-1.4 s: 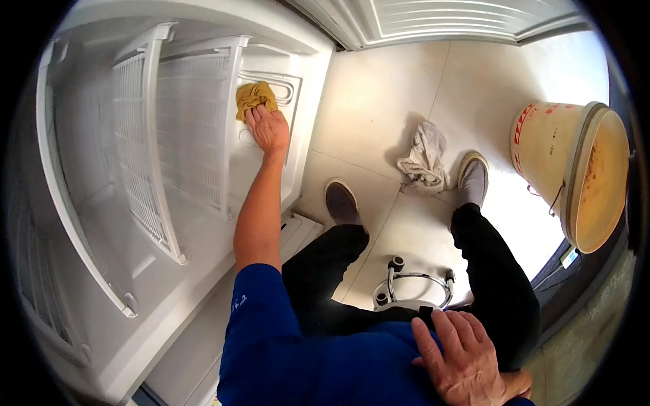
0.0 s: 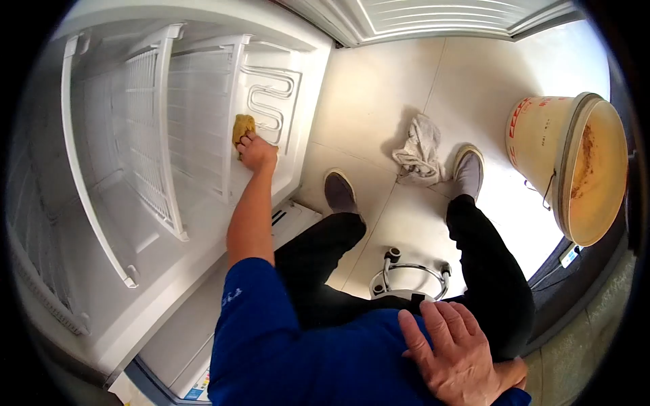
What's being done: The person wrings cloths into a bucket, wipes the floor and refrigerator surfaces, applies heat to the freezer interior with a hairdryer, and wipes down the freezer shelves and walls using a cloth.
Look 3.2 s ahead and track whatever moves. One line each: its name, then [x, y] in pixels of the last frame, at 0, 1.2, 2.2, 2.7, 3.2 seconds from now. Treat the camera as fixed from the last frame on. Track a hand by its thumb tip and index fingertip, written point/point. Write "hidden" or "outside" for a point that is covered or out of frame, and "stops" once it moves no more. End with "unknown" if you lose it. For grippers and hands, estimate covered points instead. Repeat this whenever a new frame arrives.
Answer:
yellow cloth: [243, 130] [280, 141] [278, 157] [328, 169] [369, 357]
left hand: [263, 142]/[248, 135] [283, 157]/[282, 149] [283, 177]/[280, 172] [320, 163]/[325, 163] [353, 364]/[387, 358]
right hand: [420, 351]/[407, 313] [386, 382]/[372, 361] [414, 375]/[405, 350] [400, 364]/[397, 348] [388, 358]/[407, 346]

